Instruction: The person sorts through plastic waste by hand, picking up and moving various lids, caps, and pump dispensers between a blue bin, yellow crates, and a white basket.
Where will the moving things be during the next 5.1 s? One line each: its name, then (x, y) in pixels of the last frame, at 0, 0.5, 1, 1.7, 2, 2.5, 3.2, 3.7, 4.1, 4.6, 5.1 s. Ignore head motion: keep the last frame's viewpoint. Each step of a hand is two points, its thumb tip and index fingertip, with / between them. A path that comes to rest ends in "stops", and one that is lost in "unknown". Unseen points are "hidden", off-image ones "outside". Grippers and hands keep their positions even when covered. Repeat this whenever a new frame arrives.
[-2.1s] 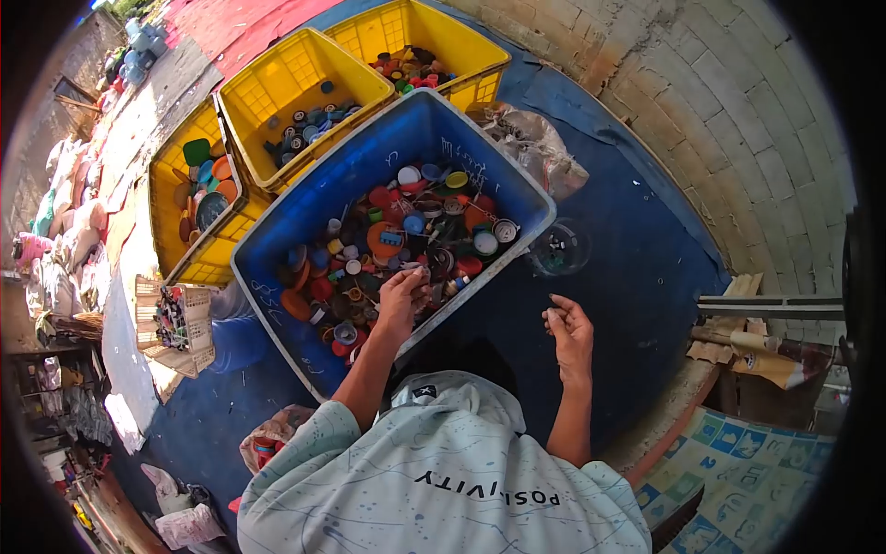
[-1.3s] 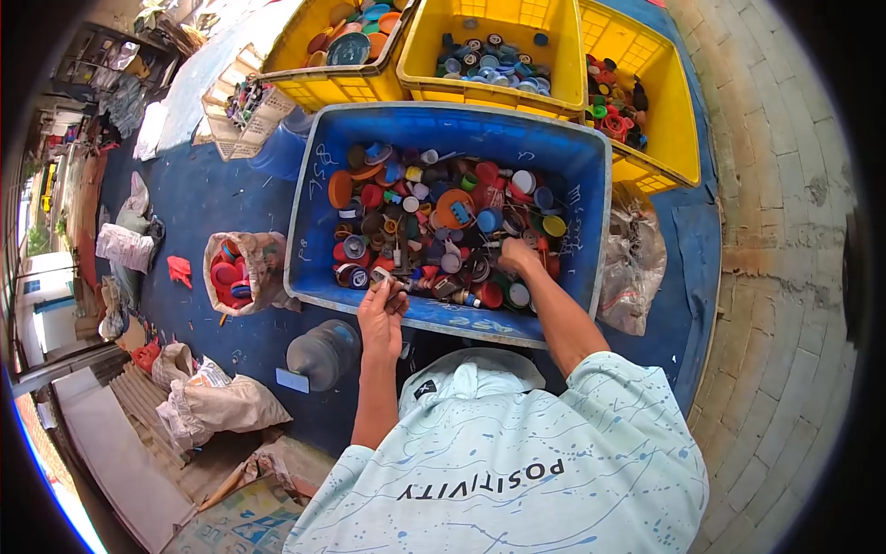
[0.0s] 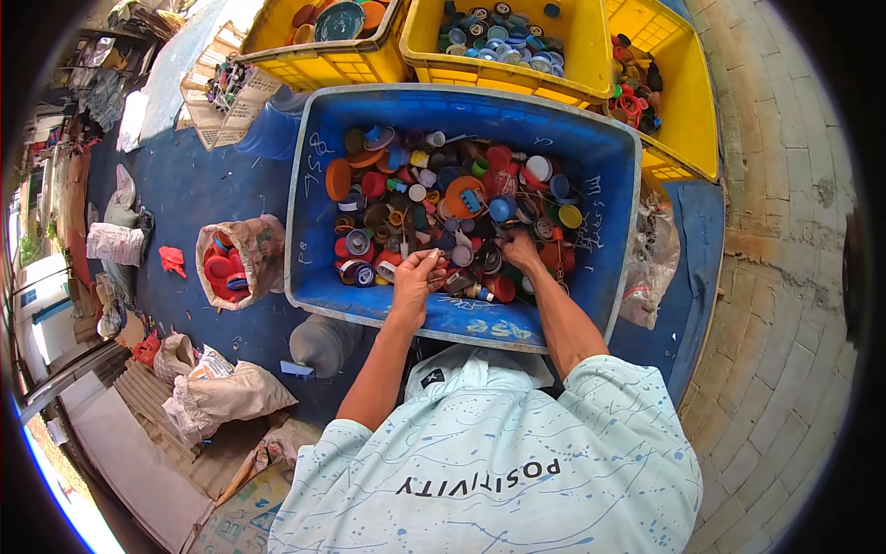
pink pump dispenser: (504, 241) (540, 249) (557, 259) (555, 264) (550, 261) (482, 269) (249, 357) (204, 296) (183, 230) (146, 166) (150, 116)
black pump dispenser with white tube: hidden hidden hidden hidden (487, 238) (440, 278) (230, 338) (182, 273) (163, 192) (145, 155) (145, 118)
left hand: (435, 252)/(437, 255) (489, 266)/(483, 263) (488, 268)/(479, 264) (491, 266)/(478, 260) (491, 244)/(484, 243) (463, 310)/(461, 290) (265, 366)/(251, 357) (201, 293)/(191, 280) (174, 211)/(168, 194) (149, 151)/(148, 141) (143, 120)/(148, 120)
right hand: (497, 242)/(503, 240) (549, 226)/(543, 219) (567, 242)/(561, 234) (563, 245)/(563, 232) (554, 243)/(545, 237) (487, 244)/(473, 234) (240, 337)/(238, 341) (203, 291)/(199, 296) (183, 225)/(178, 226) (146, 164)/(143, 164) (150, 114)/(149, 112)

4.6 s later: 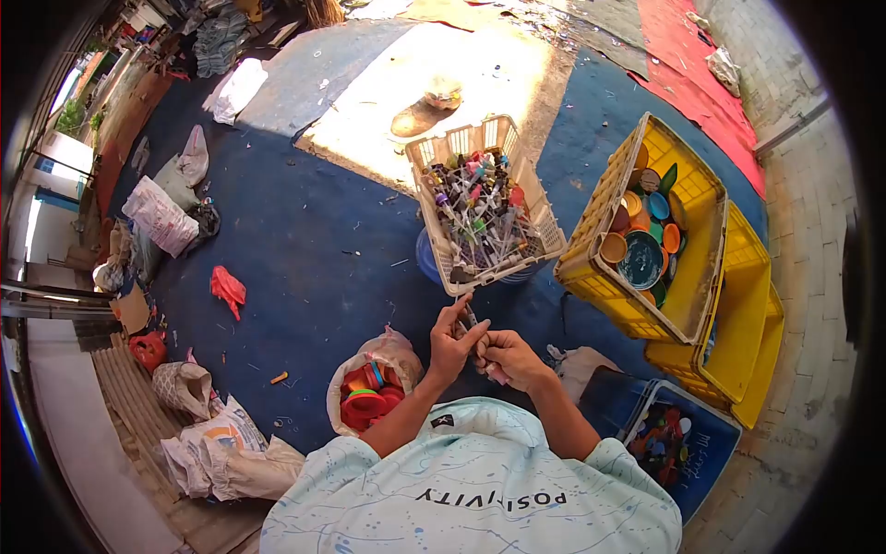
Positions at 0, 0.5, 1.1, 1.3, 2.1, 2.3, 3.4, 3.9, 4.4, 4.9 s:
pink pump dispenser: (489, 363) (487, 254) (520, 207) (519, 198) hidden hidden hidden hidden hidden hidden
black pump dispenser with white tube: (460, 319) (433, 216) (477, 190) (480, 178) hidden hidden hidden hidden hidden hidden
left hand: (482, 328)/(469, 296) (445, 229)/(426, 216) (475, 192)/(483, 189) (483, 180)/(489, 177) (492, 276)/(492, 284) (508, 317)/(501, 333) (651, 512)/(645, 516) (650, 476)/(648, 479) (655, 470)/(653, 471) (650, 500)/(650, 498)
right hand: (480, 353)/(481, 355) (475, 241)/(480, 240) (513, 191)/(508, 189) (513, 181)/(506, 179) (553, 286)/(550, 281) (561, 368)/(559, 361) outside/(651, 550) (683, 518)/(685, 511) (670, 487)/(668, 481) (656, 479)/(653, 477)

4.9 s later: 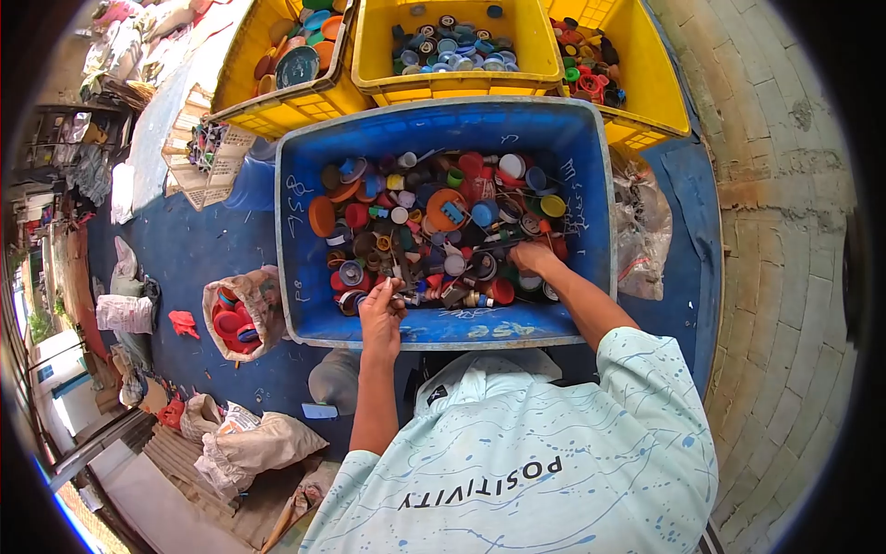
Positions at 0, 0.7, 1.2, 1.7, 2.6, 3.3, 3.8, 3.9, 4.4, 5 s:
orange round lid: (446, 209) (446, 209) (447, 211) (457, 216) (368, 213) (310, 112) (289, 85) stops
green lid with white inside: (529, 278) (520, 243) (527, 247) (532, 237) (412, 229) (266, 114) hidden hidden hidden hidden
left hand: (388, 282)/(395, 280) (434, 212)/(425, 209) (441, 216)/(435, 211) (438, 237)/(435, 226) (330, 255)/(335, 247) (223, 138)/(233, 134) (225, 154)/(242, 146) (244, 181)/(262, 175) (293, 260)/(307, 257) (392, 203)/(389, 199)
right hand: (519, 262)/(516, 261) (526, 252)/(528, 247) (533, 257)/(536, 251) (536, 252)/(539, 243) (426, 242)/(425, 235) (274, 121)/(283, 120) (318, 141)/(334, 131) (363, 191)/(372, 181) (397, 262)/(410, 250) (473, 242)/(479, 241)

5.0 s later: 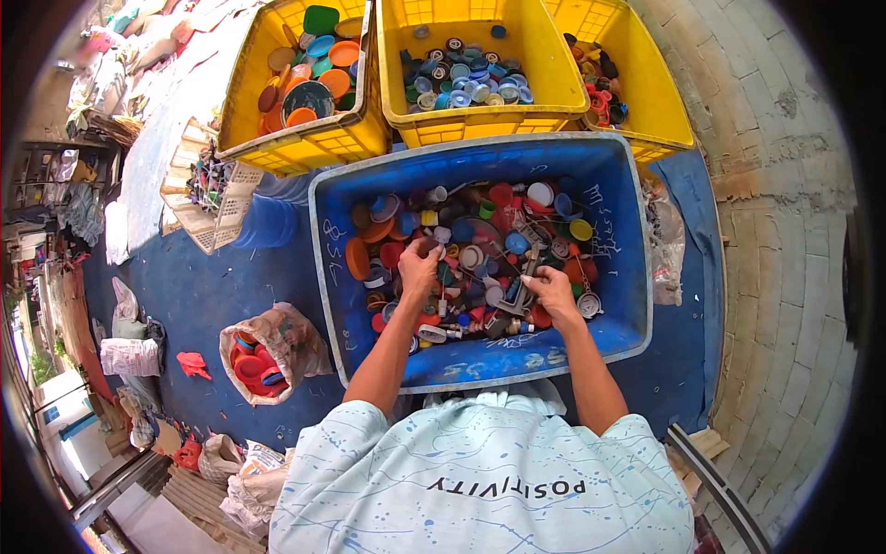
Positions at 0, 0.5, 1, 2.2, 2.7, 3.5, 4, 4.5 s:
long grey plastic piece: (521, 287) (549, 300) (544, 263) (505, 267) (537, 280) (630, 394) (670, 404) (723, 258)
black cup-shaped cap: hidden hidden hidden (461, 256) (501, 277) (561, 416) (606, 430) (704, 250)
translucent purple cap: hidden hidden hidden (476, 241) (512, 255) (635, 393) (675, 403) (727, 259)
left hand: (441, 245)/(435, 240) (463, 208)/(457, 188) (463, 214)/(454, 191) (469, 270)/(457, 244) (512, 298)/(495, 261) (567, 429)/(557, 404) (606, 441)/(603, 422) (706, 254)/(701, 245)
right hand: (526, 278)/(528, 276) (552, 296)/(553, 293) (541, 259)/(553, 239) (502, 245)/(493, 242) (519, 274)/(523, 250) (648, 389)/(632, 391) (679, 412)/(679, 382) (734, 258)/(724, 247)

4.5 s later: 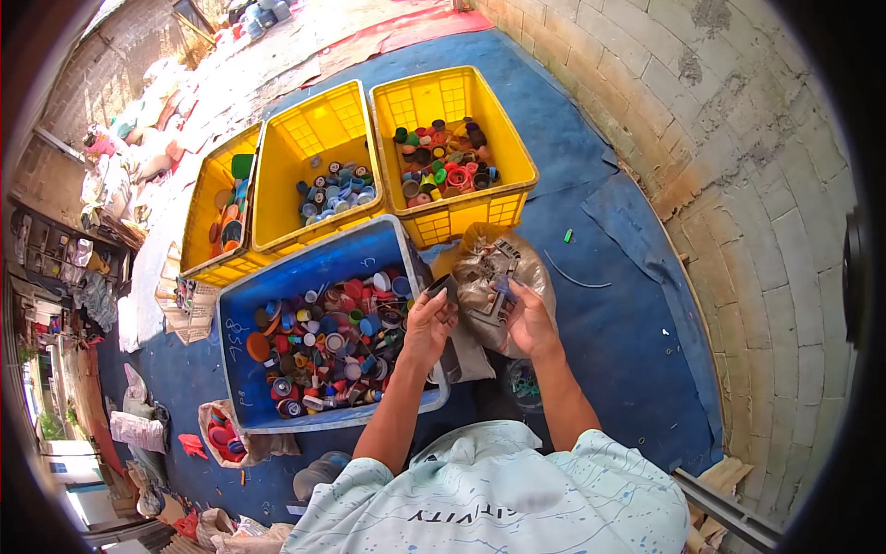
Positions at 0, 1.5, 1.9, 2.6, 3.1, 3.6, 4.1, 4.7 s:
wide light blue cap: (370, 325) (370, 325) (370, 325) (370, 325) (359, 318) (364, 336) (343, 318) (310, 252)
small blue cap: hidden hidden hidden hidden hidden (320, 324) (296, 324) (268, 251)
left hand: (439, 293)/(443, 286) (297, 352)/(308, 357) (267, 354)/(273, 352) (271, 363)/(277, 363) (321, 332)/(315, 325) (325, 330)/(326, 328) (288, 330)/(295, 328) (257, 257)/(265, 249)
right hand: (516, 282)/(504, 276) (420, 246)/(423, 234) (351, 329)/(351, 316) (367, 333)/(357, 311) (346, 314)/(358, 310) (366, 326)/(356, 325) (346, 308)/(333, 311) (313, 256)/(302, 251)

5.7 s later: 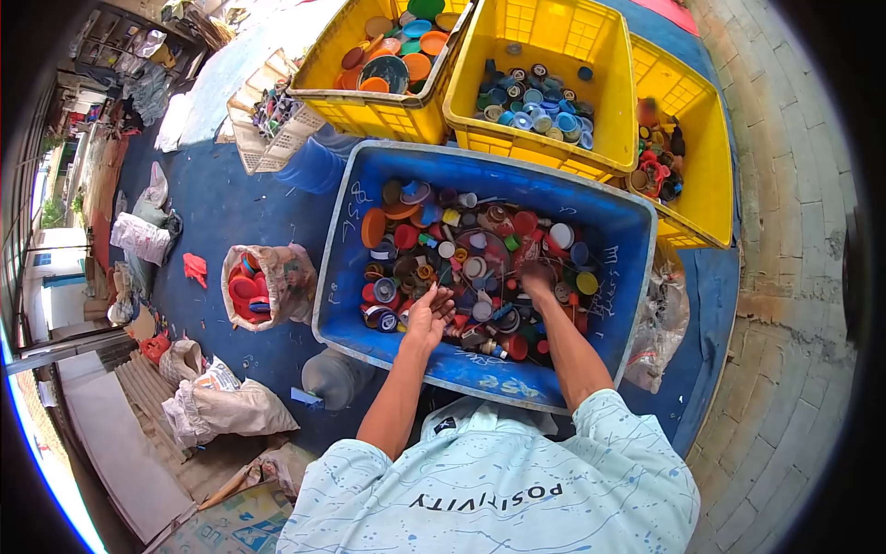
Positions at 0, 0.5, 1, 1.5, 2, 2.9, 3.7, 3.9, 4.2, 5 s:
large red lid with grey paint: (479, 259) (475, 266) (498, 271) (424, 265) (401, 277) (389, 280) (361, 463) (334, 467) (294, 454) (240, 342)
large red lid with cream patches: (527, 249) (527, 249) (527, 249) (527, 249) (508, 246) (546, 286) (383, 441) (336, 436) (296, 416) (250, 304)
left hand: (432, 285)/(443, 292) (431, 296)/(439, 298) (451, 277)/(438, 261) (403, 289)/(401, 280) (383, 304)/(382, 294) (373, 311)/(373, 299) (359, 478)/(360, 471) (340, 484)/(339, 478) (299, 470)/(298, 463) (240, 358)/(243, 351)
right hand: (519, 270)/(518, 265) (502, 272)/(506, 267) (535, 291)/(535, 290) (526, 266)/(522, 265) (503, 254)/(505, 250) (563, 326)/(562, 321) (417, 456)/(413, 450) (365, 446)/(364, 445) (316, 429)/(318, 428) (260, 317)/(263, 314)

